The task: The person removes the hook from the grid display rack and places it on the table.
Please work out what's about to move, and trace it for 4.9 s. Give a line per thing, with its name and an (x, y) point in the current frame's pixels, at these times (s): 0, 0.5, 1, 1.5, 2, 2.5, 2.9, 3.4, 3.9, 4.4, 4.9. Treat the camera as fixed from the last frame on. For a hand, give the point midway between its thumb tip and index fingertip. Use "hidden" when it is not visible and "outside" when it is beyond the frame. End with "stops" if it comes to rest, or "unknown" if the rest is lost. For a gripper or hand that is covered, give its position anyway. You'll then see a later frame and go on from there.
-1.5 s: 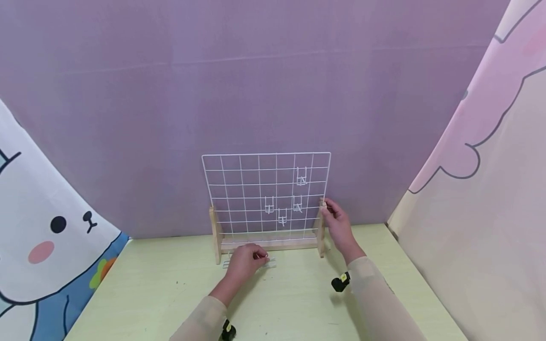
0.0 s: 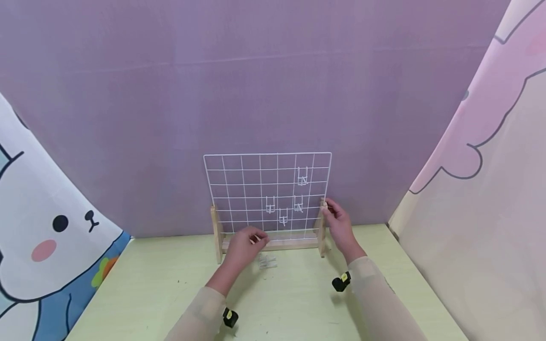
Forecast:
white wire hook: (270, 206) (270, 206) (270, 206) (270, 206) (270, 206) (270, 205) (270, 204) (268, 201) (268, 201) (272, 213) (271, 221)
left hand: (266, 239) (266, 223) (267, 215) (269, 214) (271, 214) (270, 213) (269, 212) (266, 208) (266, 209) (265, 217) (265, 224)

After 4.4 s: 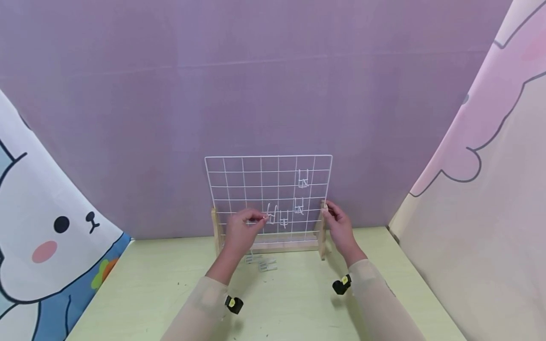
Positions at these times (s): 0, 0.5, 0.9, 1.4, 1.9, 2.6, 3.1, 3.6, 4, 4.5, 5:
white wire hook: (272, 215) (271, 223) (274, 227) (280, 234) (283, 240) (285, 243) (287, 245) (289, 247) (287, 251) (284, 254) (282, 256)
left hand: (266, 219) (265, 226) (268, 231) (272, 240) (275, 243) (278, 244) (280, 245) (280, 245) (281, 247) stops

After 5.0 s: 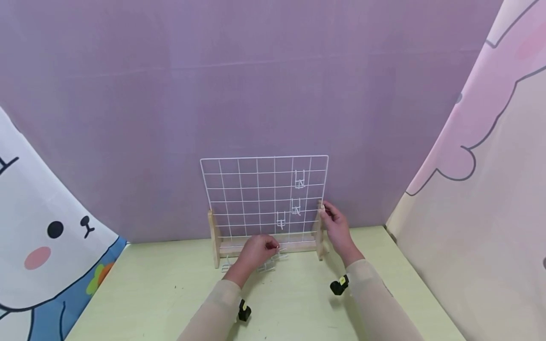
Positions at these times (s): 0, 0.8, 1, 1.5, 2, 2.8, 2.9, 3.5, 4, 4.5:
left hand: (276, 251) (277, 251) (276, 251) (276, 249) (277, 237) (282, 230) stops

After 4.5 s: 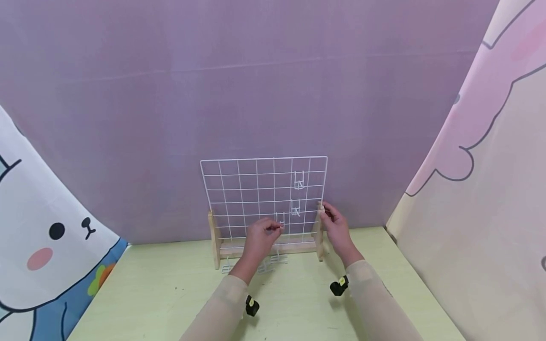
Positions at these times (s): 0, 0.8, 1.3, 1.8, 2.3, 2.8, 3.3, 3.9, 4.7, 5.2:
white wire hook: (281, 222) (280, 220) (281, 220) (284, 224) (287, 227) (293, 237) (296, 244) (296, 250) (297, 259) (296, 264)
left hand: (281, 229) (280, 225) (280, 226) (281, 229) (285, 232) (289, 241) (291, 247) (290, 252) (292, 259) (293, 260)

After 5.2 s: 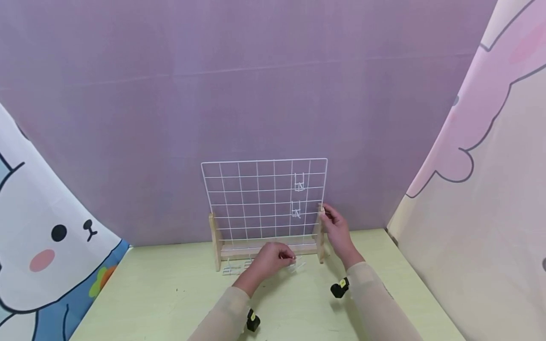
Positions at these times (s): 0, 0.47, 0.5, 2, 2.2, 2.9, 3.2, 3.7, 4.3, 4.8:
left hand: (293, 262) (293, 261) (293, 261) (292, 260) (291, 258) (290, 240) (291, 231) (296, 221) stops

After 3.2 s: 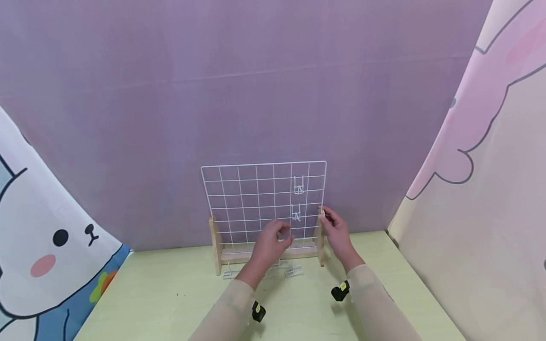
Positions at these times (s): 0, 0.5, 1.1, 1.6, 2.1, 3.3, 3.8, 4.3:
left hand: (291, 234) (296, 224) (301, 223) (300, 222) (299, 221) (299, 214) (301, 216) (303, 218)

